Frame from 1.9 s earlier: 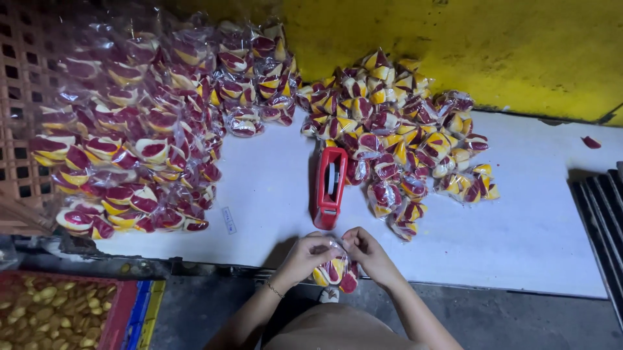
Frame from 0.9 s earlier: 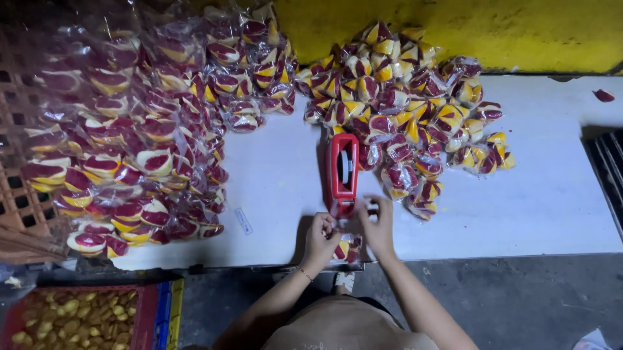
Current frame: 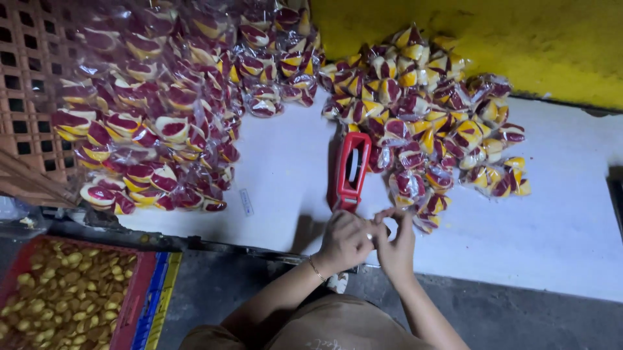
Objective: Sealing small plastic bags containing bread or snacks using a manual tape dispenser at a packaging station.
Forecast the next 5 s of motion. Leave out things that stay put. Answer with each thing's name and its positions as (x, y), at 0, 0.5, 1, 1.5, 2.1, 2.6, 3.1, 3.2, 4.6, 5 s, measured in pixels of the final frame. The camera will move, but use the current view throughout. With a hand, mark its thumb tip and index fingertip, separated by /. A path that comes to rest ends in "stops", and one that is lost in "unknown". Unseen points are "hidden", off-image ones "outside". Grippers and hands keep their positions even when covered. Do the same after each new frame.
clear bag of purple-yellow bread: (375, 231) (436, 93) (435, 93) hidden hidden hidden hidden hidden hidden hidden
clear bag of purple-yellow bread: (265, 102) (265, 102) (310, 165) (339, 245) (350, 263) (330, 226) (332, 232) (336, 232) (454, 81) hidden
clear bag of purple-yellow bread: (299, 89) (299, 89) (299, 89) (299, 89) (299, 89) (299, 89) (299, 89) (299, 89) (298, 90) (317, 149)
left hand: (367, 232)/(365, 240) (253, 112)/(252, 105) (305, 150)/(300, 146) (353, 219)/(348, 221) (356, 254)/(356, 251) (335, 230)/(330, 222) (335, 220)/(325, 223) (336, 219)/(326, 220) (286, 88)/(285, 82) (315, 104)/(316, 102)
right hand: (382, 225)/(386, 215) (358, 148)/(382, 134) (328, 166)/(328, 143) (347, 261)/(343, 252) (354, 243)/(358, 221) (341, 233)/(338, 227) (341, 215)/(354, 209) (352, 189)/(358, 191) (348, 153)/(354, 147) (331, 129)/(330, 125)

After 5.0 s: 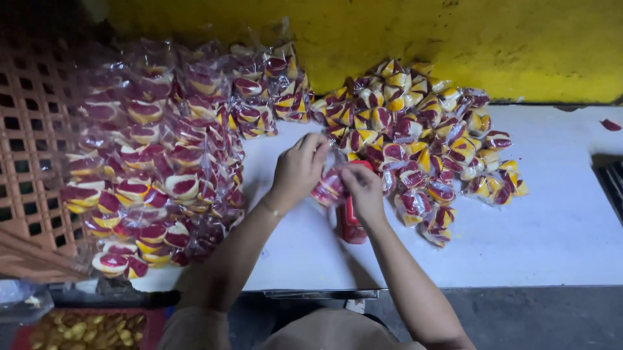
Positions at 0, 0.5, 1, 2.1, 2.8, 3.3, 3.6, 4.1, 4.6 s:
clear bag of purple-yellow bread: (329, 187) (377, 246) (400, 268) (337, 233) (385, 257) (372, 248) (366, 252) (340, 272) (365, 295)
left hand: (325, 147)/(325, 144) (356, 229)/(365, 223) (374, 266)/(382, 260) (332, 220)/(343, 219) (386, 250)/(382, 234) (362, 242)/(366, 225) (362, 266)/(359, 224) (355, 249)/(357, 246) (374, 281)/(370, 273)
right hand: (343, 168)/(341, 164) (396, 225)/(393, 221) (432, 275)/(411, 235) (387, 217)/(396, 195) (398, 244)/(396, 227) (416, 255)/(454, 222) (385, 230)/(377, 235) (355, 266)/(347, 264) (377, 273)/(370, 275)

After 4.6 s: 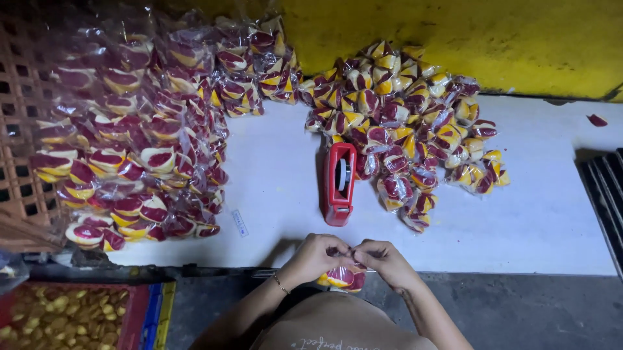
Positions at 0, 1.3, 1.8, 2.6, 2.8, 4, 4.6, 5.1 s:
red tape dispenser: (340, 183) (340, 183) (340, 183) (341, 184) (330, 183) (274, 171) stops
clear bag of purple-yellow bread: (342, 275) (345, 247) (350, 249) hidden hidden hidden hidden hidden
clear bag of purple-yellow bread: (161, 160) (161, 160) (161, 160) (161, 160) (161, 160) (237, 241) (295, 280) (287, 269)
left hand: (352, 262)/(349, 255) (336, 232)/(330, 227) (338, 229)/(334, 224) (224, 213)/(215, 200) (130, 161)/(116, 141) (246, 220)/(239, 214) (294, 264)/(297, 265) (285, 251)/(289, 246)
right hand: (355, 255)/(349, 256) (342, 205)/(348, 207) (356, 240)/(355, 233) (325, 223)/(352, 196) (306, 212)/(338, 193) (235, 233)/(225, 231) (312, 259)/(298, 243) (288, 252)/(296, 246)

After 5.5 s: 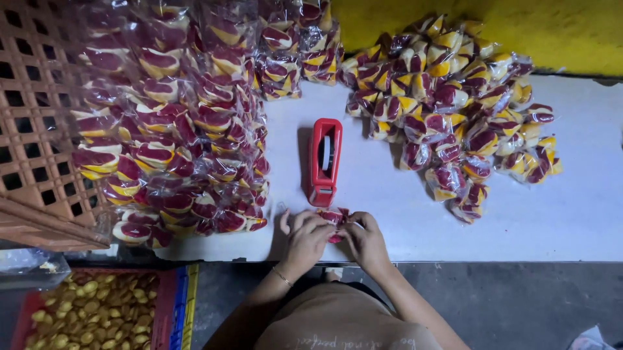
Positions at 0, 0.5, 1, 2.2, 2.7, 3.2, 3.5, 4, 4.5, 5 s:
clear bag of purple-yellow bread: (332, 224) (329, 228) (335, 227) (448, 71) stops
clear bag of purple-yellow bread: hidden hidden hidden (238, 153) (316, 251) (336, 276) (332, 222) (334, 237) (315, 222) (297, 191)
left hand: (332, 232)/(334, 229) (323, 216)/(316, 206) (326, 213)/(318, 199) (227, 133)/(203, 87) (330, 245)/(325, 235) (340, 261)/(346, 251) (338, 229)/(335, 215) (326, 220)/(319, 218) (303, 207)/(300, 201) (289, 159)/(293, 158)
right hand: (342, 232)/(343, 230) (332, 178)/(335, 184) (342, 223)/(337, 220) (250, 138)/(248, 135) (324, 237)/(322, 234) (346, 260)/(348, 248) (343, 226)/(338, 224) (332, 211)/(343, 206) (331, 199)/(332, 197) (287, 204)/(297, 176)

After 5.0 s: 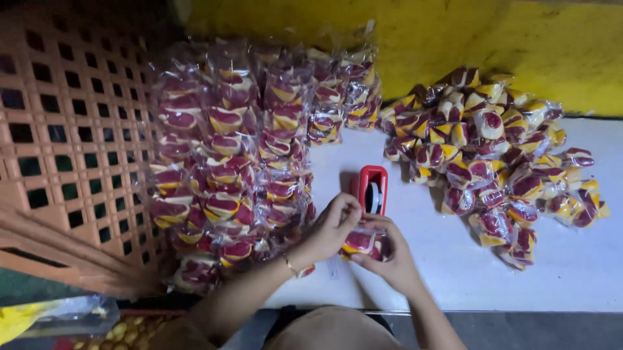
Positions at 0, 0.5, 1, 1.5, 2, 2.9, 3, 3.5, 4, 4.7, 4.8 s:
clear bag of purple-yellow bread: (365, 243) (556, 104) hidden hidden hidden hidden hidden hidden hidden hidden hidden
clear bag of purple-yellow bread: hidden (327, 163) (360, 303) (393, 317) (369, 251) (368, 263) (376, 259) (492, 165) (546, 95) (569, 125) (569, 125)
clear bag of purple-yellow bread: hidden hidden hidden hidden hidden hidden hidden (284, 97) (346, 186) (421, 329) (430, 332)
left hand: (357, 211)/(359, 210) (325, 174)/(319, 156) (372, 276)/(375, 260) (432, 329)/(436, 322) (398, 274)/(393, 270) (367, 254)/(364, 238) (379, 253)/(379, 236) (298, 95)/(269, 88) (340, 158)/(350, 148) (423, 322)/(416, 322) (428, 326)/(432, 320)
right hand: (355, 256)/(364, 228) (317, 180)/(338, 133) (383, 309)/(381, 303) (422, 307)/(426, 293) (405, 274)/(400, 271) (382, 261)/(380, 265) (388, 248)/(387, 238) (475, 162)/(510, 158) (346, 170)/(339, 153) (436, 296)/(422, 290) (423, 306)/(426, 291)

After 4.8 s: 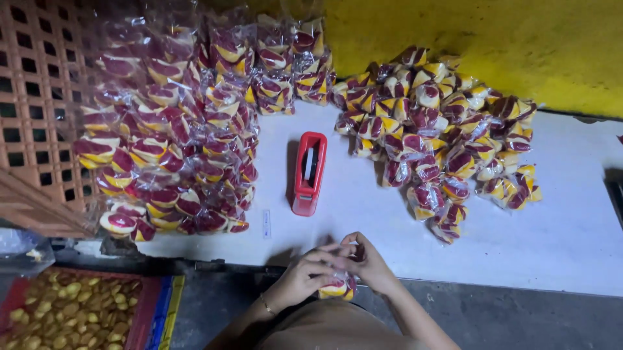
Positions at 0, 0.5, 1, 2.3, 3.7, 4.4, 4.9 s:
clear bag of purple-yellow bread: (337, 284) (321, 239) (311, 240) (393, 45) hidden hidden hidden
clear bag of purple-yellow bread: hidden hidden hidden (213, 22) (324, 279) (308, 240) (289, 231)
left hand: (336, 278)/(340, 273) (321, 241)/(325, 235) (304, 226)/(294, 232) (230, 27)/(222, 37) (323, 260)/(327, 252) (316, 232)/(307, 231) (285, 219)/(282, 214)
right hand: (336, 260)/(341, 248) (331, 242)/(327, 235) (310, 191)/(318, 190) (287, 106)/(297, 83) (333, 256)/(331, 252) (320, 230)/(326, 241) (302, 215)/(310, 216)

